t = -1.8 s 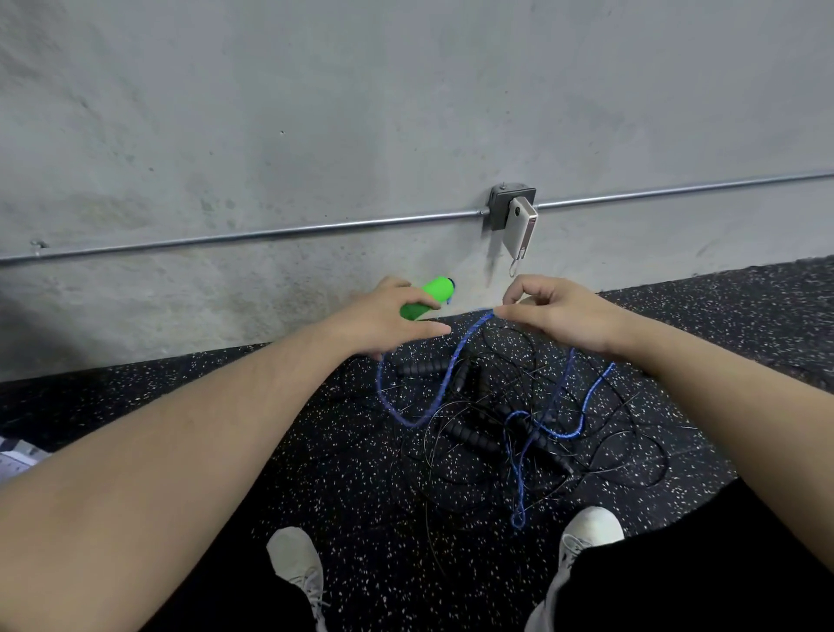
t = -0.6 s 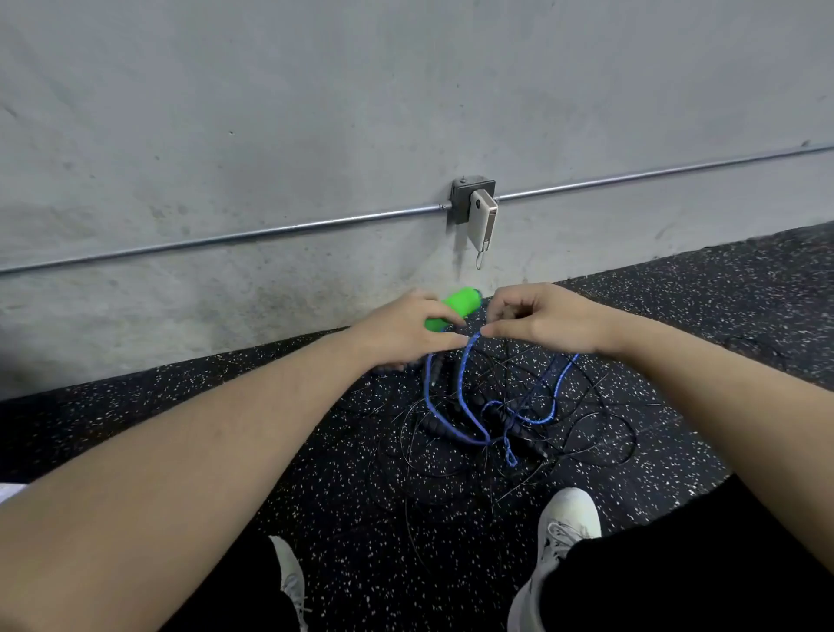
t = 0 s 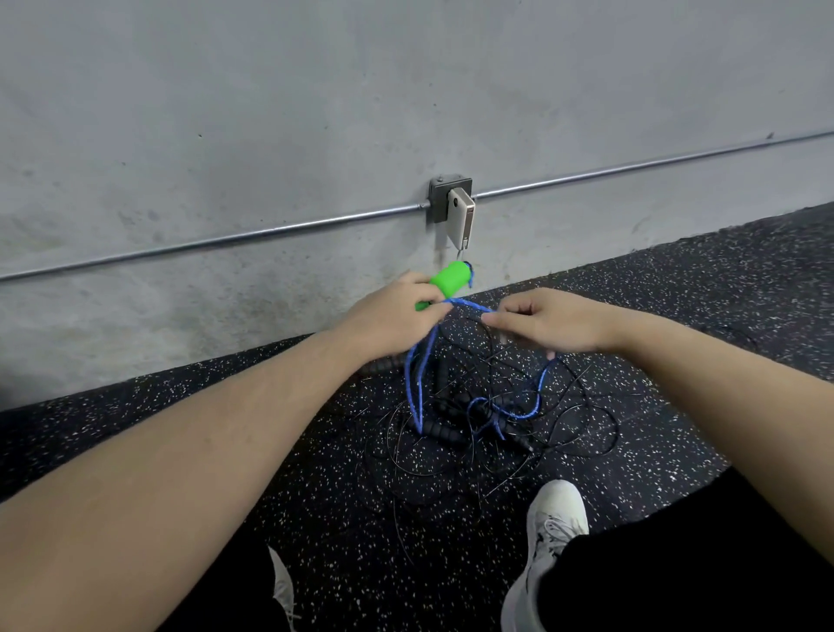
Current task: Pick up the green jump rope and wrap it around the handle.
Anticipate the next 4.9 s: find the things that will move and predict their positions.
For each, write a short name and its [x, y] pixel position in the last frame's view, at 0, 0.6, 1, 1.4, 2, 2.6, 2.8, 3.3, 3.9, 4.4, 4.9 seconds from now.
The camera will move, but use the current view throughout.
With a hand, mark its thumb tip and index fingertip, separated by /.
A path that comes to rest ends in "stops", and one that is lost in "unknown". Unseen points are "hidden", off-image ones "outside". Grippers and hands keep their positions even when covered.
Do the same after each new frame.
blue jump rope with green handles: [444, 285] [438, 304] [478, 273] [386, 255] [482, 301] [453, 260] [414, 265] [493, 281] [426, 241] [493, 261] [457, 255]
left hand: [445, 303]/[440, 319] [438, 314]/[457, 306] [475, 283]/[478, 299] [396, 270]/[400, 280] [493, 318]/[489, 325] [455, 248]/[460, 271] [420, 246]/[429, 262] [502, 299]/[499, 309] [435, 233]/[443, 259] [504, 275]/[510, 278] [466, 261]/[469, 283]
right hand: [481, 316]/[506, 343] [483, 317]/[484, 335] [495, 294]/[527, 329] [538, 336]/[542, 350] [499, 302]/[504, 318] [503, 326]/[510, 343] [511, 296]/[514, 309] [499, 309]/[522, 322] [535, 339]/[546, 344] [513, 299]/[513, 321] [568, 359]/[586, 392]

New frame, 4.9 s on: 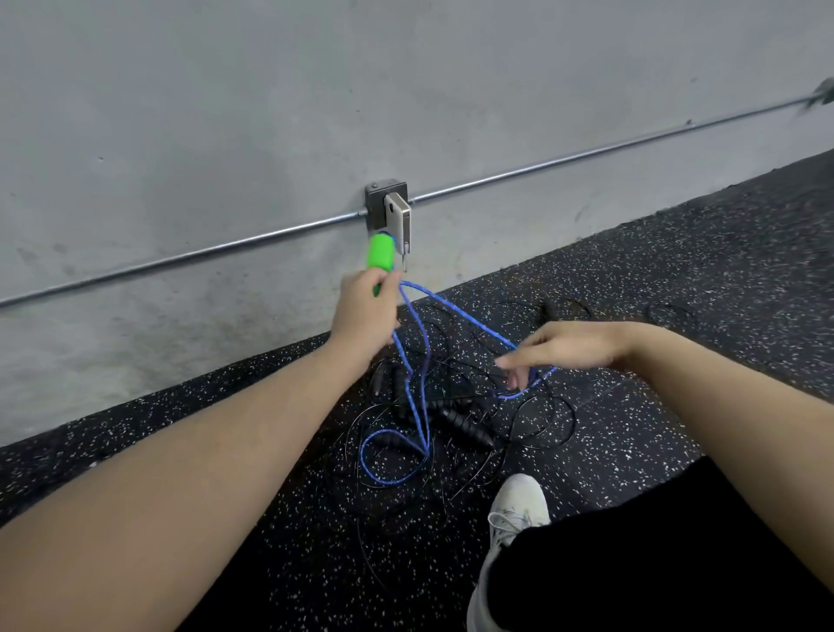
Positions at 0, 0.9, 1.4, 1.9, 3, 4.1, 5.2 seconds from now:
blue jump rope with green handles: [379, 265] [541, 313] [513, 313] [481, 310] [507, 308] [552, 328] [524, 330]
left hand: [392, 270]/[397, 292] [568, 337]/[565, 343] [539, 277]/[553, 291] [489, 255]/[512, 270] [522, 277]/[529, 291] [569, 333]/[570, 338] [532, 311]/[542, 316]
right hand: [498, 360]/[519, 390] [566, 256]/[547, 277] [550, 350]/[554, 344] [557, 307]/[554, 325] [553, 339]/[557, 352] [611, 270]/[587, 277] [562, 286]/[548, 289]

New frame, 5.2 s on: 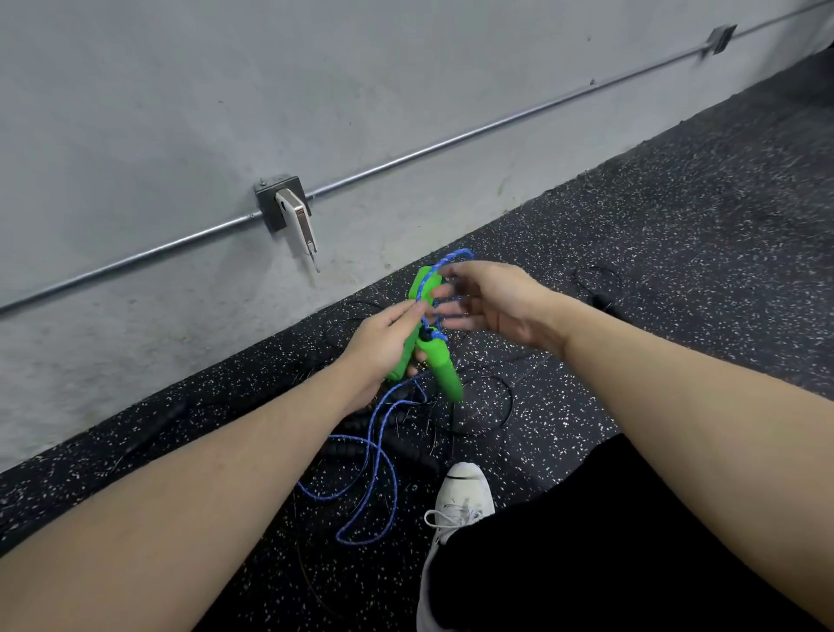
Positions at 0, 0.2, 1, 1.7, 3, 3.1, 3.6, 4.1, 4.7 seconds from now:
blue jump rope with green handles: [417, 326] [418, 324] [313, 331] [176, 334] [117, 345] [109, 347] [59, 363] outside outside
left hand: [422, 304]/[434, 308] [410, 286]/[424, 293] [327, 300]/[333, 314] [139, 315]/[207, 319] [53, 358]/[120, 352] [49, 364]/[101, 338] [33, 397]/[54, 339] [7, 293]/[2, 293] [42, 344]/[78, 332]
right hand: [449, 273]/[435, 278] [431, 326]/[427, 314] [393, 245]/[394, 266] [177, 260]/[182, 284] [155, 239]/[197, 269] [158, 237]/[197, 272] [157, 281]/[174, 309] [87, 313]/[79, 331] [66, 369]/[86, 384]

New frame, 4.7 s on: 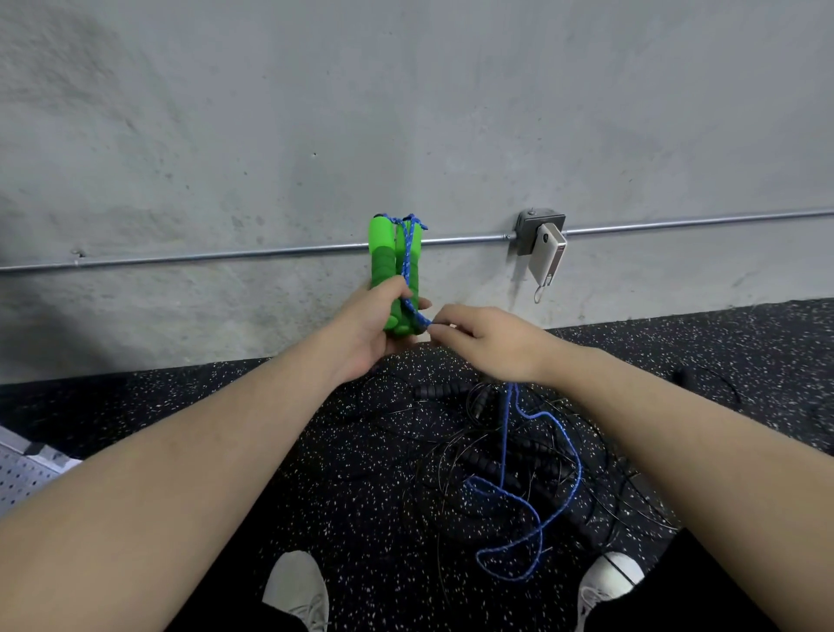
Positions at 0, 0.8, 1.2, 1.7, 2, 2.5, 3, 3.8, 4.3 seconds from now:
blue jump rope with green handles: [396, 274] [437, 270] [457, 271] [486, 409] [469, 392] [459, 339] [442, 297] [442, 238] [494, 300]
left hand: [410, 298]/[425, 297] [423, 298]/[441, 283] [425, 307]/[449, 293] [445, 415]/[457, 396] [447, 403]/[445, 363] [439, 348]/[430, 330] [427, 309]/[413, 302] [412, 266]/[424, 269] [445, 301]/[453, 312]
right hand: [432, 326]/[439, 342] [486, 326]/[493, 350] [499, 330]/[508, 353] [476, 344]/[486, 351] [438, 339]/[455, 353] [467, 292]/[507, 326] [441, 319]/[446, 347] [456, 318]/[458, 346] [484, 335]/[500, 353]

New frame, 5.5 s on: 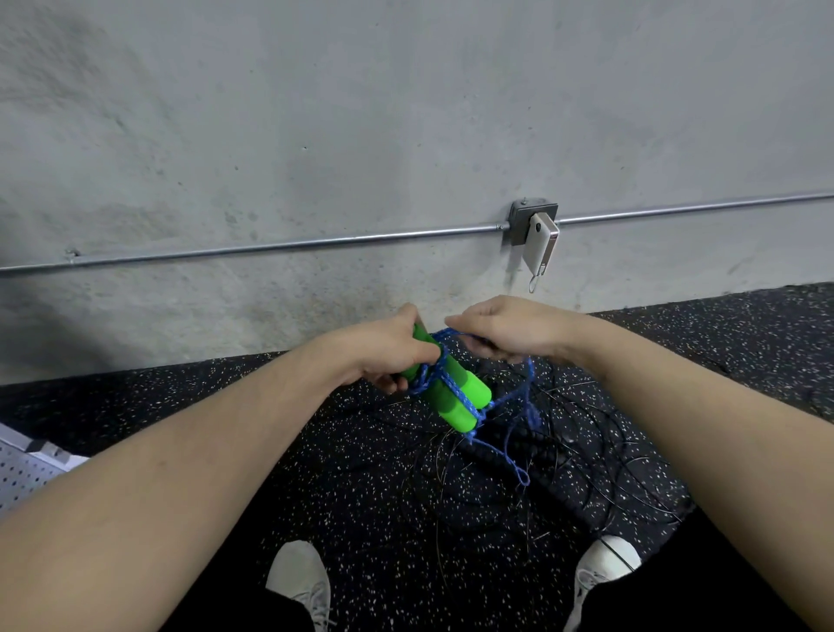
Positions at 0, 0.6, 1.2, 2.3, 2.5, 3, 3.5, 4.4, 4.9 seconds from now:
blue jump rope with green handles: [447, 382] [441, 289] [446, 255] [486, 378] [474, 379] [459, 293] [475, 254] [464, 257] [460, 279]
left hand: [432, 349]/[422, 337] [410, 286]/[407, 285] [397, 278]/[404, 271] [457, 333]/[464, 328] [450, 332]/[457, 329] [439, 287]/[437, 277] [429, 275]/[432, 274] [456, 276]/[438, 274] [455, 268]/[450, 292]
right hand: [443, 319]/[467, 348] [435, 298]/[445, 336] [436, 302]/[444, 336] [473, 337]/[501, 354] [472, 321]/[489, 345] [461, 282]/[453, 312] [464, 264]/[492, 286] [462, 262]/[465, 301] [461, 279]/[477, 313]

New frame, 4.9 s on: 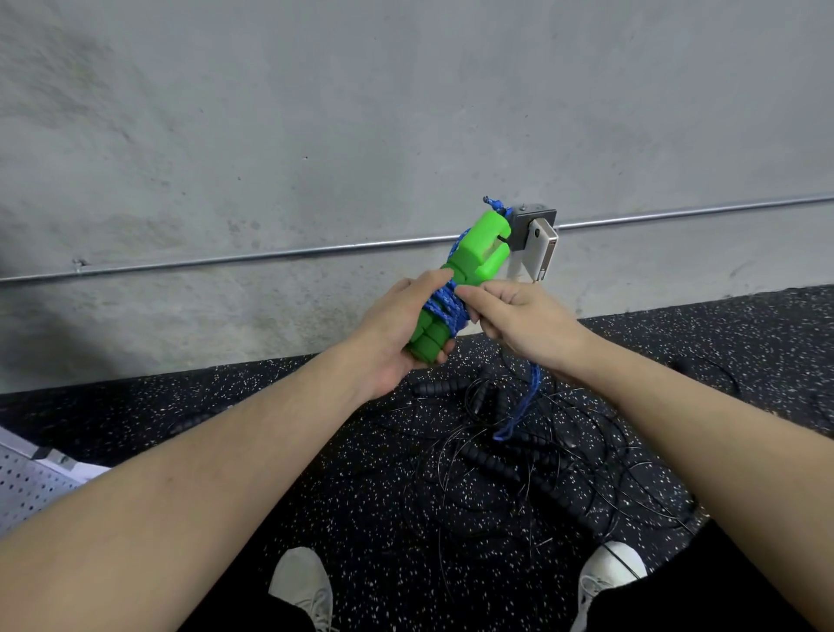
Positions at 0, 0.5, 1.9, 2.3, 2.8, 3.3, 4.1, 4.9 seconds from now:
blue jump rope with green handles: [457, 285] [440, 281] [471, 357] [458, 307] [460, 304] [429, 279] [476, 364] [466, 325]
left hand: [453, 274]/[449, 299] [427, 283]/[443, 294] [479, 369]/[462, 341] [467, 329]/[434, 316] [474, 296]/[451, 305] [415, 271]/[433, 278] [469, 379]/[466, 361] [478, 341]/[459, 305]
right hand: [458, 285]/[475, 319] [487, 321]/[487, 341] [465, 338]/[463, 348] [454, 312]/[477, 322] [463, 295]/[472, 327] [480, 312]/[479, 343] [522, 354]/[515, 360] [475, 327]/[474, 311]

